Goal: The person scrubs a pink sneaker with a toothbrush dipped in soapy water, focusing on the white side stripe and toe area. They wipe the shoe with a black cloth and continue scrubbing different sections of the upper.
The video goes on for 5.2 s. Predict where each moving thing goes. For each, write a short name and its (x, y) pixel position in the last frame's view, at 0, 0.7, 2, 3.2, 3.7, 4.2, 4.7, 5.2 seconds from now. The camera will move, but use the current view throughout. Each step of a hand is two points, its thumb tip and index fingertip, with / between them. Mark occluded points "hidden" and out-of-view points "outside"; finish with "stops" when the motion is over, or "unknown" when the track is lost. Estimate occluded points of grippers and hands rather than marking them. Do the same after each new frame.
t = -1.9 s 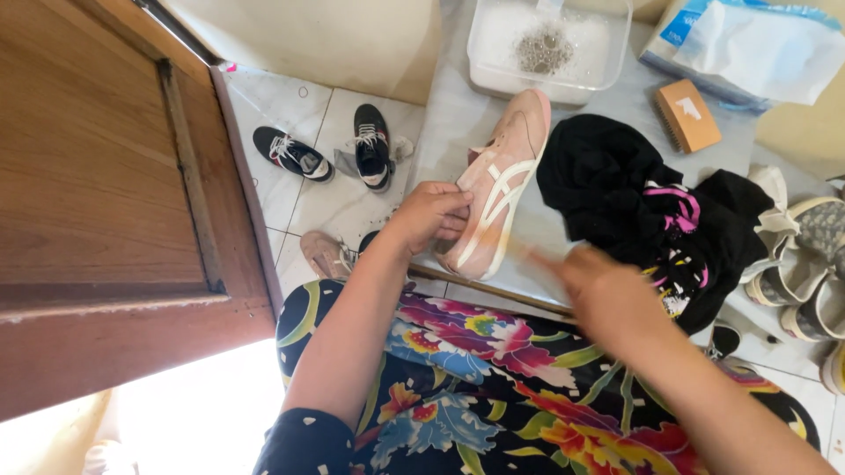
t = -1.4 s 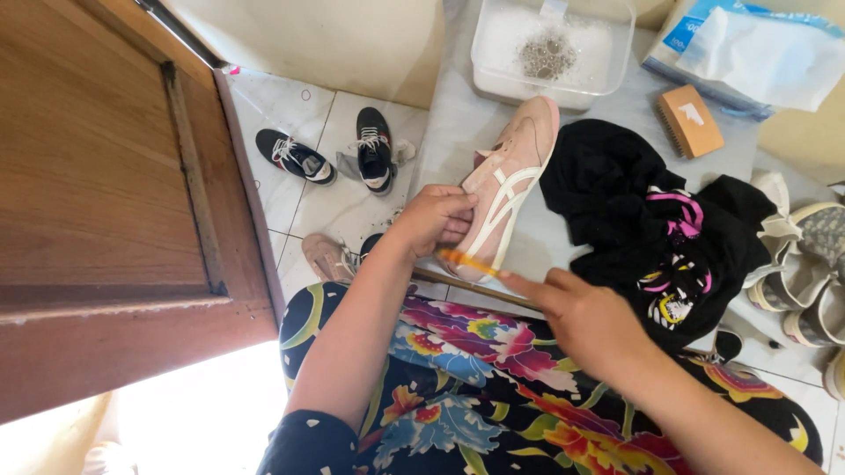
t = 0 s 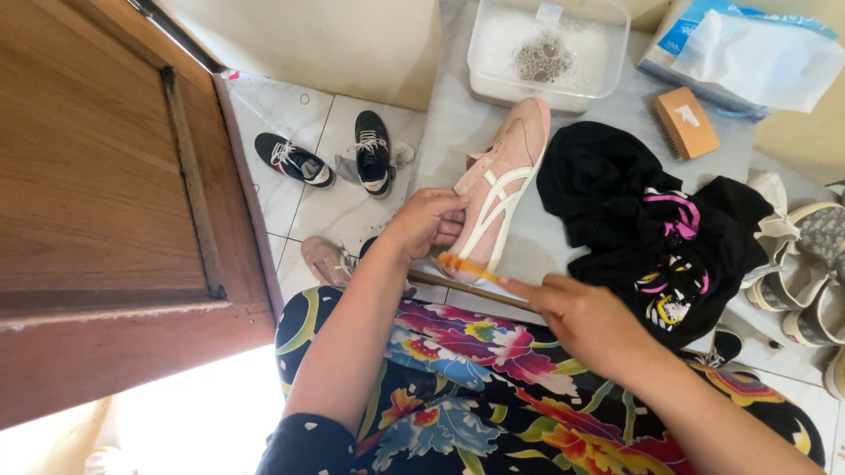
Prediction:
pink sneaker with white stripes: (499, 191) (495, 186) (490, 184) stops
orange toothbrush: (491, 277) (501, 248) (485, 273) (493, 255) (497, 249) (514, 230) (510, 229) (547, 177)
left hand: (472, 199)/(469, 207) (462, 195)/(465, 202) (458, 192)/(463, 199) (456, 194)/(459, 198) (455, 194)/(458, 200) (450, 194)/(450, 200) (450, 194)/(452, 200) (460, 177)/(463, 180)
right hand: (548, 310)/(502, 288) (554, 282)/(516, 259) (537, 305)/(491, 279) (542, 294)/(502, 266) (545, 280)/(505, 258) (548, 266)/(524, 260) (543, 259)/(522, 259) (570, 220)/(553, 193)

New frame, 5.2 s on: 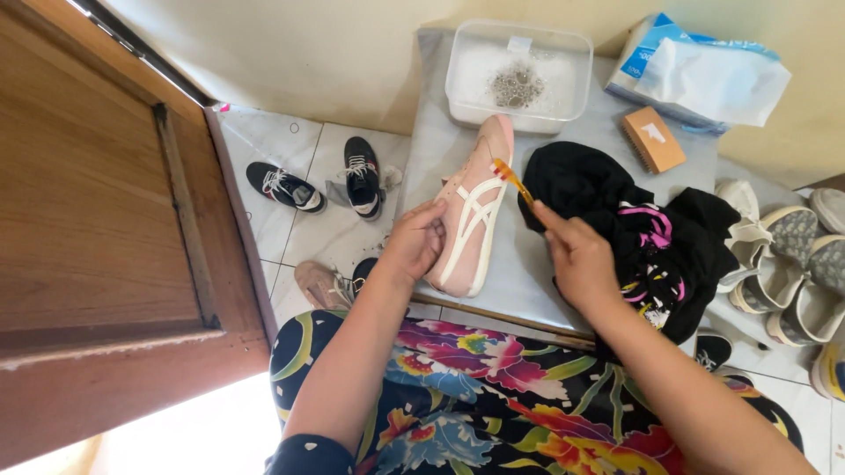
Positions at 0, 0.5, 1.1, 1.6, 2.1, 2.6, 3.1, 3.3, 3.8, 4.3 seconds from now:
pink sneaker with white stripes: (471, 206) (468, 206) (469, 206) (469, 207) (472, 207) (463, 208) (470, 209) (479, 210) (471, 210) (454, 208)
orange toothbrush: (527, 197) (501, 230) (496, 230) (519, 206) (504, 214) (496, 234) (504, 226) (486, 213) (495, 220) (508, 238)
left hand: (445, 200)/(448, 203) (437, 204)/(443, 197) (436, 206)/(442, 194) (438, 204)/(444, 192) (442, 205)/(450, 192) (425, 203)/(434, 197) (437, 205)/(443, 199) (450, 212)/(456, 203) (436, 211)/(444, 202) (422, 203)/(427, 195)
right hand: (551, 237)/(533, 212) (521, 268)/(500, 250) (518, 265)/(497, 238) (539, 247)/(524, 216) (535, 250)/(513, 227) (529, 264)/(504, 242) (543, 255)/(515, 232) (517, 241)/(492, 221) (530, 248)/(503, 228) (543, 266)/(518, 244)

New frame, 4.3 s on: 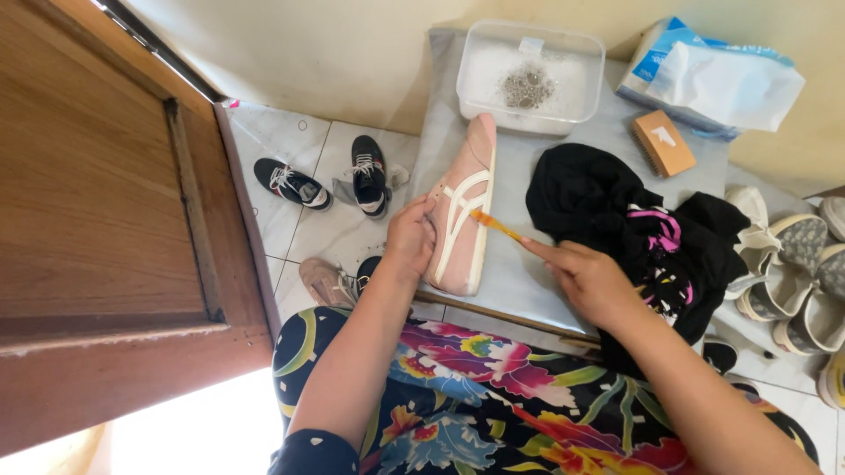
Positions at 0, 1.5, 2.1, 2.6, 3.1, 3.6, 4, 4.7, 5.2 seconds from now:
pink sneaker with white stripes: (461, 206) (473, 207) stops
orange toothbrush: (515, 236) (485, 249) (531, 199) (487, 248) (513, 199) (499, 225) (483, 259) (510, 238) (505, 220)
left hand: (429, 200)/(433, 193) (442, 203)/(447, 192) (444, 202)/(452, 191) (442, 194)/(456, 186) (414, 185)/(466, 185) (408, 182)/(464, 182) (398, 182)/(452, 181) (400, 185)/(450, 181) (411, 193)/(454, 200)
right hand: (550, 265)/(525, 242) (521, 284)/(490, 264) (554, 249)/(536, 229) (522, 280)/(494, 262) (547, 236)/(521, 222) (529, 262)/(514, 259) (522, 278)/(499, 272) (541, 275)/(530, 275) (537, 251)/(526, 245)

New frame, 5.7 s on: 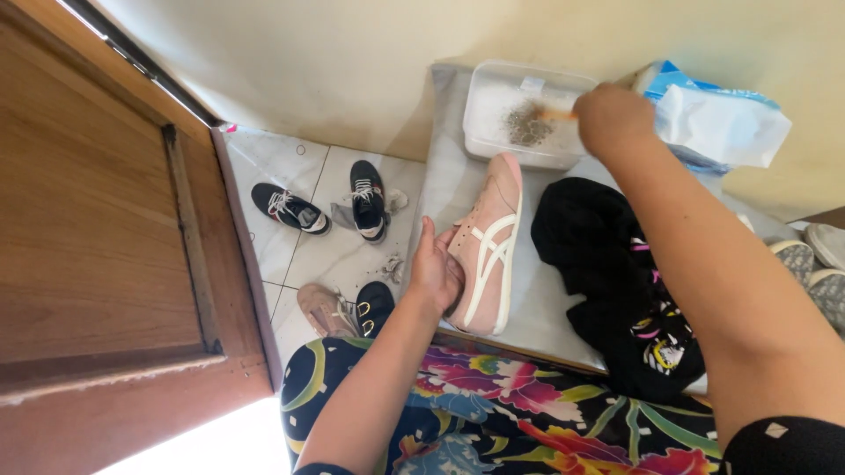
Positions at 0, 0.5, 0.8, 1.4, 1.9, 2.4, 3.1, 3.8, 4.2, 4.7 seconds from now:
orange toothbrush: (573, 115) (553, 136) (565, 113) (601, 141) (536, 255) (562, 213) (550, 227) (543, 233) (547, 228) (535, 246)
left hand: (425, 217)/(469, 221) (424, 214)/(473, 222) (443, 207)/(484, 217) (448, 201)/(486, 214) (432, 200)/(498, 209) (439, 205)/(507, 211) (429, 204)/(500, 208) (424, 204)/(495, 208) (417, 204)/(490, 207) (415, 204)/(486, 206)
right hand: (608, 126)/(588, 123) (559, 138)/(551, 131) (578, 124)/(571, 115) (622, 184)/(618, 169) (570, 280)/(548, 258) (585, 247)/(571, 222) (576, 257)/(556, 232) (573, 265)/(556, 238) (577, 256)/(557, 232) (569, 271)/(549, 251)

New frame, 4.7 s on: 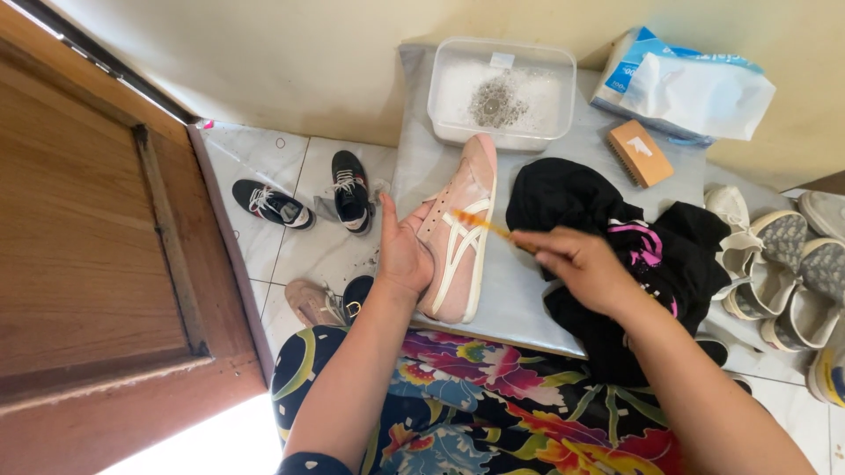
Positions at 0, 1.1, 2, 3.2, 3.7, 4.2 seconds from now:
orange toothbrush: (503, 232) (505, 235) (512, 216) (518, 205) (485, 265) (520, 202)
right hand: (539, 256)/(517, 238) (531, 259)/(510, 238) (527, 241)/(509, 217) (550, 237)/(529, 219) (522, 286)/(497, 274) (548, 235)/(529, 213)

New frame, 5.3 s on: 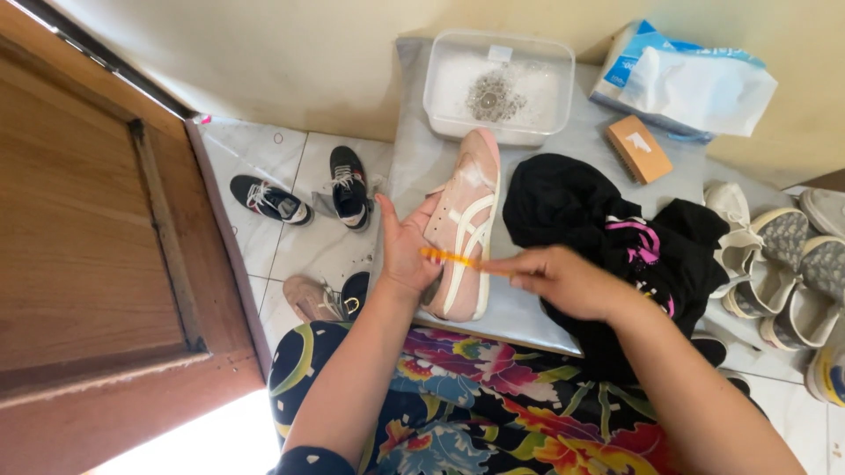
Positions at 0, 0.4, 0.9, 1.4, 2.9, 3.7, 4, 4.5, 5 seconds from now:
pink sneaker with white stripes: (462, 226) (446, 224) (436, 222) (440, 221) (449, 231) stops
orange toothbrush: (473, 263) (475, 253) (501, 206) (521, 215) (520, 196) (517, 204) (513, 208) (505, 227) (493, 235)
left hand: (371, 198)/(459, 184) (355, 198)/(438, 185) (354, 196)/(424, 187) (426, 202)/(428, 194) (449, 238)/(451, 231) (433, 237)/(439, 231) stops
right hand: (510, 284)/(478, 265) (514, 274)/(487, 265) (534, 235)/(511, 218) (552, 244)/(530, 222) (551, 218)/(541, 204) (553, 216)/(534, 202) (542, 223)/(524, 210) (539, 233)/(517, 223) (527, 247)/(507, 231)

